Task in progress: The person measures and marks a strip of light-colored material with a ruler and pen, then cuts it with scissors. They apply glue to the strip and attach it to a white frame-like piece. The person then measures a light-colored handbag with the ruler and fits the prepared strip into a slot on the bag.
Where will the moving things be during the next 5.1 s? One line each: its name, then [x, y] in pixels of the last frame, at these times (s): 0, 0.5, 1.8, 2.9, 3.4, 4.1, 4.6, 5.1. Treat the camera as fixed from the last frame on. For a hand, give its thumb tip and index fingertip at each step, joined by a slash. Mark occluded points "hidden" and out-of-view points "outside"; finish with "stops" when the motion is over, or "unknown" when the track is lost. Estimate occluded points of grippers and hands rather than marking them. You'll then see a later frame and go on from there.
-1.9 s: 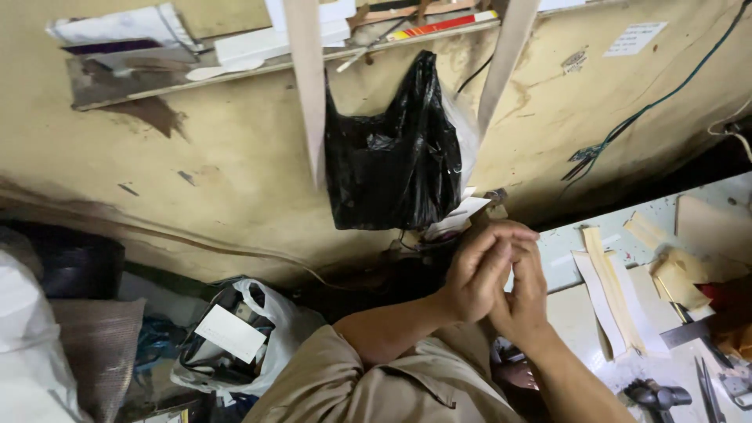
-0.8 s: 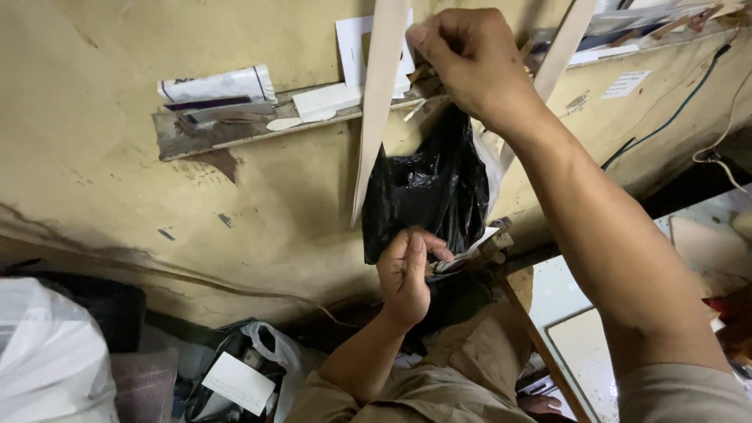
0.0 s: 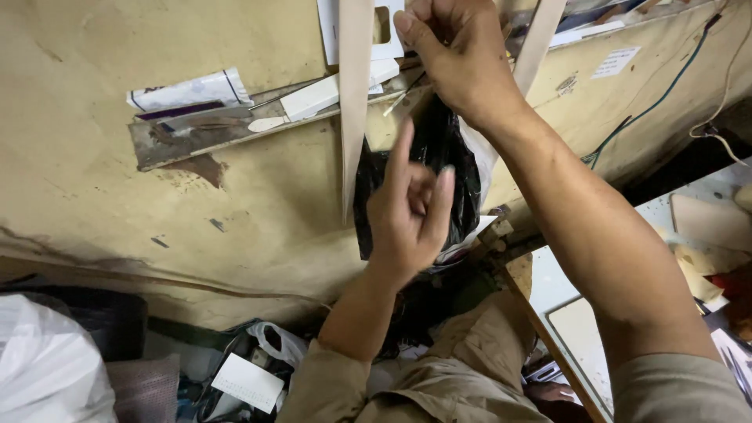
white frame-like piece with square cutout: [367, 26] [406, 30] [436, 30] [446, 25] [465, 22] [441, 22] [437, 25] [474, 28]
thin stick with white tip: [404, 93] [404, 93] [399, 106] [409, 100] [417, 82] [406, 90] stops
left hand: [446, 177]/[408, 129] [448, 134]/[384, 83] [461, 143]/[449, 127] [421, 105]/[417, 99] [426, 86]/[425, 87] [424, 99]/[416, 88] [465, 125]/[426, 90] [483, 147]/[450, 105]
right hand: [396, 15]/[416, 47] [440, 28]/[445, 54] [486, 26]/[472, 35] [499, 14]/[480, 18] [522, 14]/[506, 14] [496, 9]/[479, 18] [494, 11]/[477, 15] [534, 26]/[518, 19]

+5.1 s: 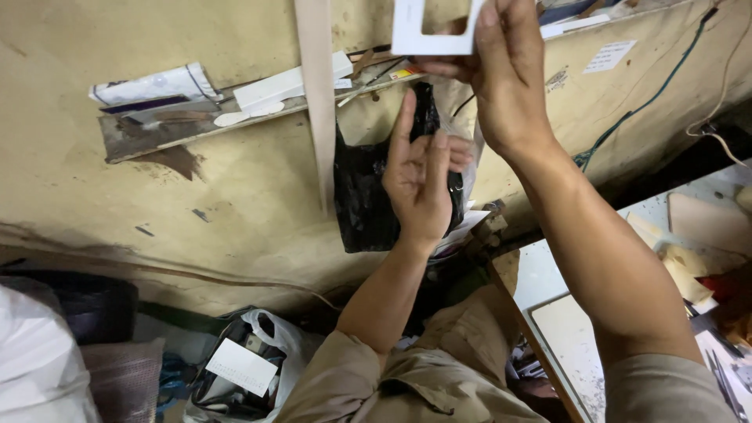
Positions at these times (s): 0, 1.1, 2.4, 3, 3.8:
white frame-like piece with square cutout: [436, 18] [652, 321] outside outside [743, 363]
left hand: [444, 140]/[414, 97] [628, 301]/[633, 296] [734, 382]/[723, 376] [731, 383]/[721, 378] [724, 338]/[724, 324]
right hand: [488, 17]/[475, 9] [658, 350]/[661, 351] outside outside outside

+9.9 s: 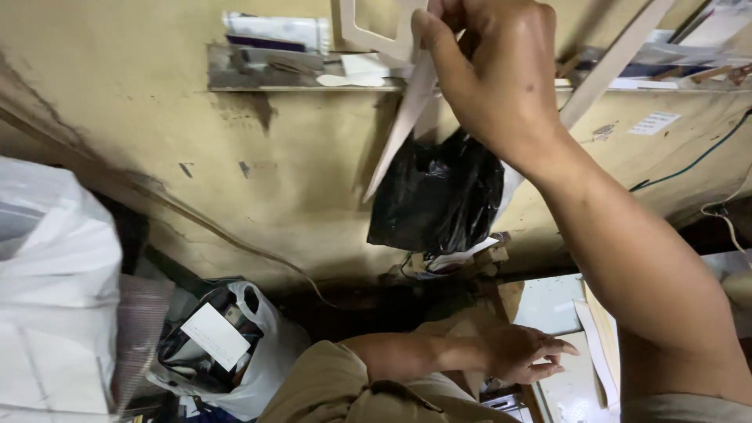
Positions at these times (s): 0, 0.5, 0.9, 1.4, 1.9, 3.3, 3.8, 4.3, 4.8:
white frame-like piece with square cutout: [382, 21] [351, 37] [351, 35] [348, 36] hidden hidden hidden hidden hidden
left hand: [559, 372]/[577, 352] [545, 382]/[565, 365] [538, 380]/[558, 361] [534, 380]/[554, 360] [546, 358]/[576, 352] [649, 422]/[674, 408] [603, 411]/[626, 389] [643, 407]/[642, 379] [618, 405]/outside
right hand: [426, 14]/[435, 52] [382, 36]/[395, 67] [383, 34]/[416, 71] [378, 33]/[413, 61] [604, 182]/[610, 203] [601, 400]/[647, 398] [576, 380]/[629, 370] [566, 391]/[614, 381] outside

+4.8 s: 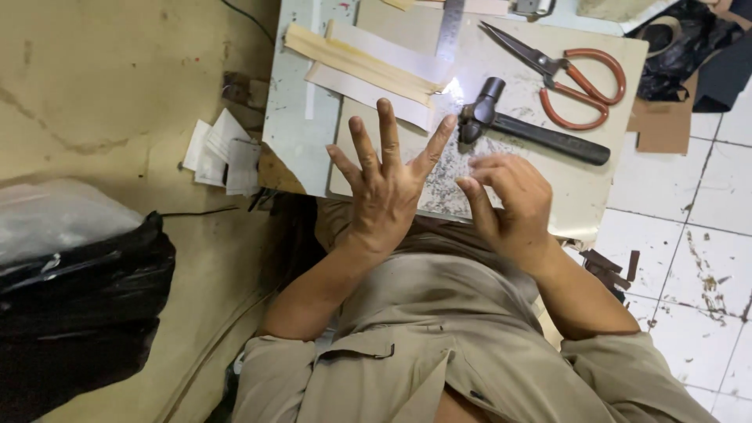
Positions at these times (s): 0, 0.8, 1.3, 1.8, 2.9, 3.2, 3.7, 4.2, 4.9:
cream leather strip with zipper: [370, 74] [370, 74] [370, 74] [370, 74] [370, 74] [369, 65] [387, 138] [382, 174] [439, 161]
left hand: [419, 145]/[452, 122] [426, 214]/[439, 207] [453, 292]/[460, 259] [451, 242]/[462, 159] [440, 132]/[443, 123] [429, 113]/[437, 101] [323, 104]/[326, 87] [357, 113]/[350, 96] [360, 144]/[355, 129]
right hand: [458, 181]/[461, 181] [392, 239]/[367, 183] [419, 230]/[395, 199] [428, 220]/[425, 197] [502, 136]/[506, 143] [501, 128]/[499, 123] [433, 175]/[434, 102] [416, 169]/[425, 105] [451, 69]/[470, 59]

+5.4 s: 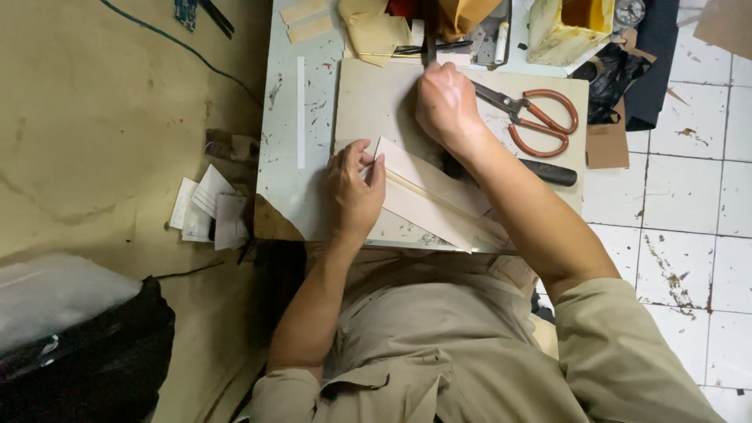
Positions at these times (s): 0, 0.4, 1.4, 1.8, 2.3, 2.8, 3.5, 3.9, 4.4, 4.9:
steel ruler: [430, 53] [453, 93] [663, 234] [584, 220] [577, 205] [590, 209] [711, 320] [696, 347] outside outside
cream handbag: hidden hidden [543, 232] [543, 232] [543, 232] [541, 241] [681, 318] [679, 331] [646, 338] [660, 337]
left hand: [380, 158]/[369, 147] [379, 160]/[370, 147] [567, 251]/[569, 233] [605, 258]/[610, 232] [589, 259]/[591, 224] [589, 263]/[594, 224] [673, 339]/[683, 309] [669, 353]/[714, 331] [633, 339]/[669, 320] [638, 341]/[669, 315]
right hand: [436, 94]/[437, 89] [468, 142]/[475, 132] [626, 248]/[622, 264] [550, 246]/[556, 255] [539, 234]/[550, 238] [561, 248]/[566, 248] [680, 364]/[695, 358] [671, 381]/[683, 385] outside outside

